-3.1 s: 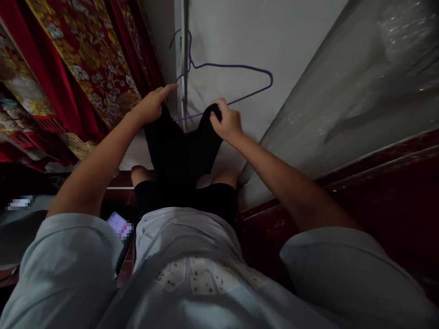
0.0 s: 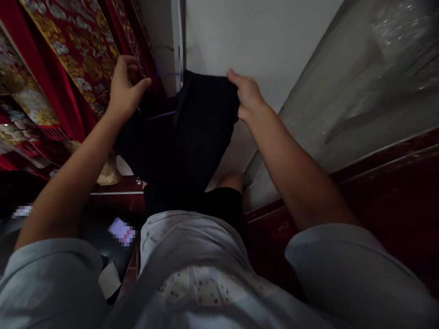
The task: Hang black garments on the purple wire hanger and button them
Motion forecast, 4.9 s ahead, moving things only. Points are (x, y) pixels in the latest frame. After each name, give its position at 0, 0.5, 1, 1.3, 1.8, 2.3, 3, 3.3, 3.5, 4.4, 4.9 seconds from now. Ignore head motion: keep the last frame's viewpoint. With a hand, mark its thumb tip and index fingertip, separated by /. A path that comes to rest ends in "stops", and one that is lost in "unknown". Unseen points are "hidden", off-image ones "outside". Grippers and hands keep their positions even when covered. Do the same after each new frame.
black short-sleeved garment: (184, 133) (187, 129) (192, 137) (189, 135) (187, 134) (187, 133) (193, 131) (190, 140) (187, 140) (183, 131) (186, 154)
purple wire hanger: (162, 94) (181, 87) (183, 99) stops
left hand: (150, 82)/(141, 68) (177, 149)/(178, 134) (184, 169)/(184, 167) (187, 171)/(175, 161) (193, 176)/(183, 165) (194, 177)/(191, 169) (195, 148)/(198, 136) (189, 94)/(186, 94) (184, 95)/(180, 101) (148, 70)/(150, 88) (162, 146)/(152, 153)
right hand: (221, 69)/(221, 84) (244, 70)/(236, 81) unknown

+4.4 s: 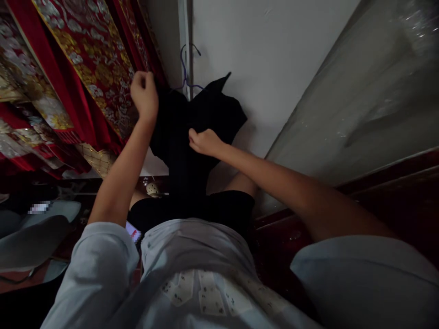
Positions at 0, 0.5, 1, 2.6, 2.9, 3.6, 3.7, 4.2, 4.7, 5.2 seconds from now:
black short-sleeved garment: (191, 133) (193, 155) (181, 164) (204, 130) (204, 136) (181, 157) (178, 160) (185, 153) (205, 131) (197, 143)
purple wire hanger: (188, 94) (188, 94) (188, 94) (192, 91) (190, 89) (156, 99) (150, 101) (202, 106) (212, 82) (196, 92)
left hand: (157, 74)/(159, 91) (169, 148)/(159, 155) (183, 119)/(183, 124) (159, 93)/(154, 103) (166, 82)/(164, 95) unknown
right hand: (191, 139)/(191, 134) (200, 147)/(199, 146) (175, 146)/(179, 145) (246, 92)/(238, 100) unknown

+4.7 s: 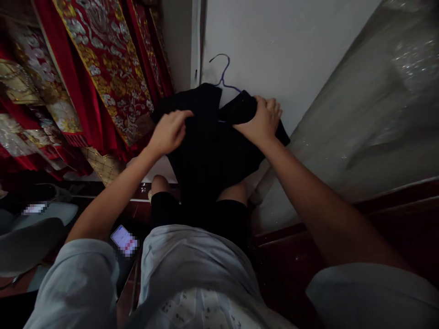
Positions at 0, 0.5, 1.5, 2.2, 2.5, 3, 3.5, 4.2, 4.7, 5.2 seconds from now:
black short-sleeved garment: (209, 142) (200, 153) (205, 144) (205, 144) (208, 154) (202, 152) (186, 145) (200, 183) (199, 171) (202, 169)
purple wire hanger: (222, 99) (209, 108) stops
left hand: (184, 126)/(193, 116) (194, 172)/(191, 170) (202, 188)/(203, 184) (214, 180)/(217, 181) (200, 121)/(204, 117) (197, 124)/(196, 129) unknown
right hand: (232, 121)/(251, 98) (217, 137)/(230, 107) (206, 184)/(204, 185) (212, 111)/(215, 114) (209, 119)/(212, 122) (199, 126)/(202, 131) (201, 161)/(201, 165) (209, 154)/(218, 160) (217, 132)/(220, 138) (228, 133)/(234, 141)

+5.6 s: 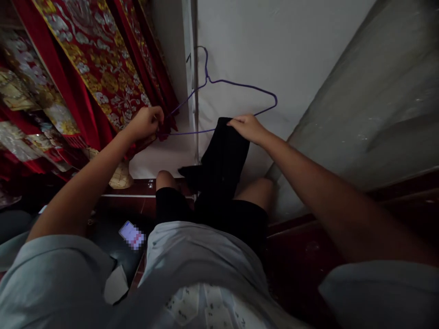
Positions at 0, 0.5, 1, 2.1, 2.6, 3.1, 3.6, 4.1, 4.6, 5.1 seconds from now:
black short-sleeved garment: (219, 164) (226, 163) (208, 157) (202, 145) (219, 121) (154, 173) (190, 143) (186, 127) (203, 142) (204, 139)
purple wire hanger: (210, 102) (213, 100) (213, 100) (193, 96) (211, 64) (141, 120) (156, 104) (174, 83) (190, 107) (190, 107)
left hand: (156, 125)/(161, 120) (218, 161)/(224, 152) (159, 146)/(162, 149) (171, 90)/(169, 95) (172, 84)/(188, 48) (162, 131)/(159, 129) (139, 81)/(137, 77) (187, 148)/(186, 152) (202, 185)/(200, 186) (201, 186)/(196, 182)
right hand: (228, 123)/(235, 129) (227, 124)/(235, 131) (241, 114)/(248, 119) unknown

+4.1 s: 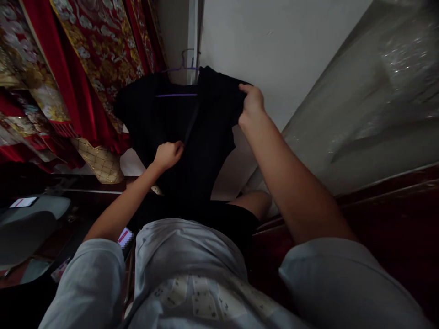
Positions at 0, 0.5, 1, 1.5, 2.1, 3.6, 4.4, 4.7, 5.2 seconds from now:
black short-sleeved garment: (184, 126) (198, 142) (199, 140) (196, 140) (197, 137) (197, 138) (199, 128) (198, 136) (199, 173)
purple wire hanger: (182, 80) (195, 106) stops
left hand: (182, 147)/(181, 150) (194, 184)/(192, 185) (192, 184)/(188, 180) (190, 185)/(189, 179) (190, 183)/(192, 178) (192, 164)/(196, 159) (164, 86)/(162, 90) unknown

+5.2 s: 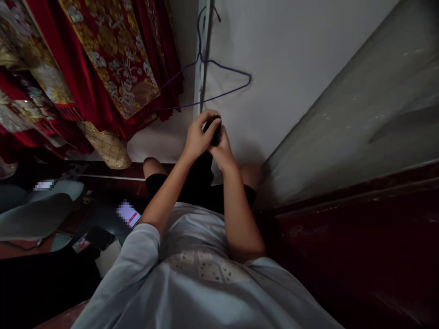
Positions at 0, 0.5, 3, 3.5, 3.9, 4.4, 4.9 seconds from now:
black short-sleeved garment: (204, 157) (210, 140) (207, 114) (179, 151) (175, 145) (194, 108) (195, 120)
purple wire hanger: (202, 79) (202, 79) (196, 59) (152, 79) (197, 91) (190, 68) (203, 74)
left hand: (215, 116)/(212, 117) (187, 159)/(181, 155) (173, 66)/(170, 68) (165, 91)/(154, 88) (191, 96)/(184, 96) (169, 121)/(158, 115) (180, 146)/(177, 147)
right hand: (200, 140)/(206, 127) (216, 96)/(219, 94) unknown

